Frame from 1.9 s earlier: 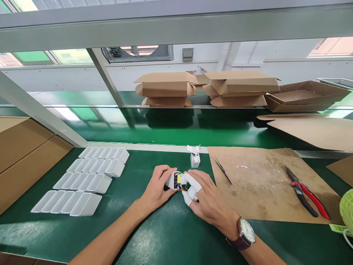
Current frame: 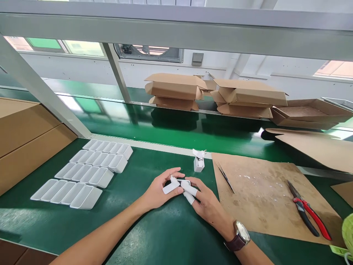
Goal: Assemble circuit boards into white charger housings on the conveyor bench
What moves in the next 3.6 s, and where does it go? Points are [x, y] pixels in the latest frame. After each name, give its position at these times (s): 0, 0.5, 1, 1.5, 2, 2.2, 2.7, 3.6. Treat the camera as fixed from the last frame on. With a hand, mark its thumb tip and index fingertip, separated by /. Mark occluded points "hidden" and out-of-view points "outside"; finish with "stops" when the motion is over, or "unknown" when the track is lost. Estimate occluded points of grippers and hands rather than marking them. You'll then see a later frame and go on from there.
white charger housing: [182, 185] [182, 187] [183, 186] [185, 186] [184, 190] [184, 191] [185, 190] [189, 162]
left hand: [181, 189]/[180, 169] [184, 198]/[175, 163] [181, 189]/[177, 165] [180, 189]/[179, 169] [185, 199]/[177, 169] [185, 198]/[177, 171] [184, 196]/[179, 171] [196, 170]/[191, 153]
right hand: [190, 191]/[181, 185] [194, 193]/[183, 191] [191, 192]/[184, 184] [189, 193]/[184, 180] [191, 186]/[183, 182] [190, 187]/[181, 185] [189, 186]/[180, 184] [200, 176]/[201, 160]

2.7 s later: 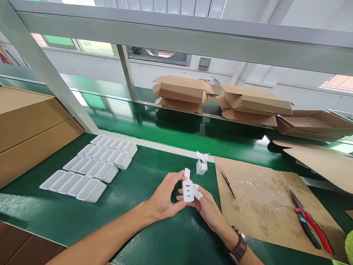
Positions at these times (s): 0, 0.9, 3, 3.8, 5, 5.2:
white charger housing: [188, 191] [192, 164] stops
white charger housing: [92, 191] [92, 191] hidden [87, 190] [180, 188] [179, 188]
circuit board with white plug cap: hidden hidden [286, 160] [286, 160] [242, 153] [253, 147]
left hand: [187, 197]/[184, 171] [198, 172]/[194, 155] [184, 190]/[192, 191] [95, 190]/[88, 188] [173, 197]/[183, 183] [174, 197]/[182, 183]
right hand: [192, 187]/[182, 185] [202, 178]/[204, 163] [182, 201]/[181, 190] [189, 200]/[181, 193] [238, 145]/[243, 145] [243, 143]/[246, 143]

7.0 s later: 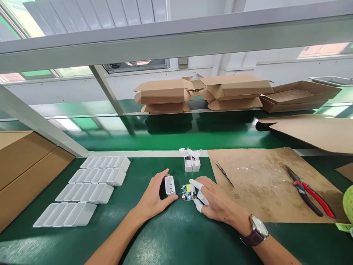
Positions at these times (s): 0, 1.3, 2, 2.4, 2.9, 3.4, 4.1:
white charger housing: [170, 185] [174, 190] [174, 190] [174, 190] [175, 190] [182, 190] [181, 192]
circuit board with white plug cap: [188, 192] [184, 191] [183, 191] [184, 191] [186, 189] [174, 189] [172, 189]
left hand: [173, 194]/[167, 170] [175, 193]/[175, 175] [174, 194]/[175, 176] [175, 195]/[175, 176] [176, 195]/[176, 176] [175, 193]/[174, 173] [180, 197]/[169, 168]
right hand: [199, 196]/[188, 181] [198, 199]/[188, 185] [199, 200]/[188, 185] [198, 199]/[187, 184] [196, 199]/[187, 185] [191, 198]/[185, 189] [190, 198]/[180, 196]

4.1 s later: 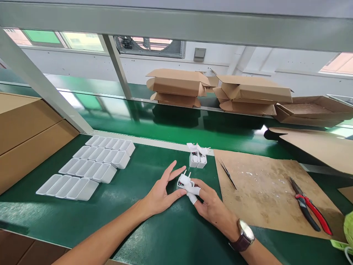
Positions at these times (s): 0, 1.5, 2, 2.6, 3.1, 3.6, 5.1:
white charger housing: [185, 186] [187, 187] [185, 187] [189, 190] [180, 187] [178, 158] [186, 159]
white charger housing: [84, 189] [84, 189] [84, 189] [84, 189] [84, 189] [84, 189] [175, 173]
left hand: [182, 191]/[175, 161] [179, 190]/[178, 168] [186, 198]/[178, 167] [184, 196]/[182, 172] [182, 194]/[180, 169] [180, 164]/[173, 145] [162, 169]/[170, 173]
right hand: [192, 193]/[183, 189] [190, 194]/[186, 181] [194, 193]/[186, 192] [194, 184]/[186, 183] [193, 186]/[189, 182] [207, 170]/[209, 159] [193, 194]/[183, 186]

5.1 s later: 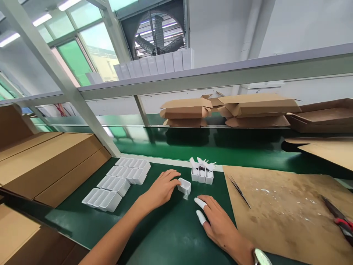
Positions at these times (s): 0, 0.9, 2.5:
left hand: [173, 183]/[181, 187] [185, 193]/[188, 182] [174, 172]/[179, 172]
right hand: [203, 209]/[192, 200] [199, 210]/[199, 211] [188, 200]/[188, 195]

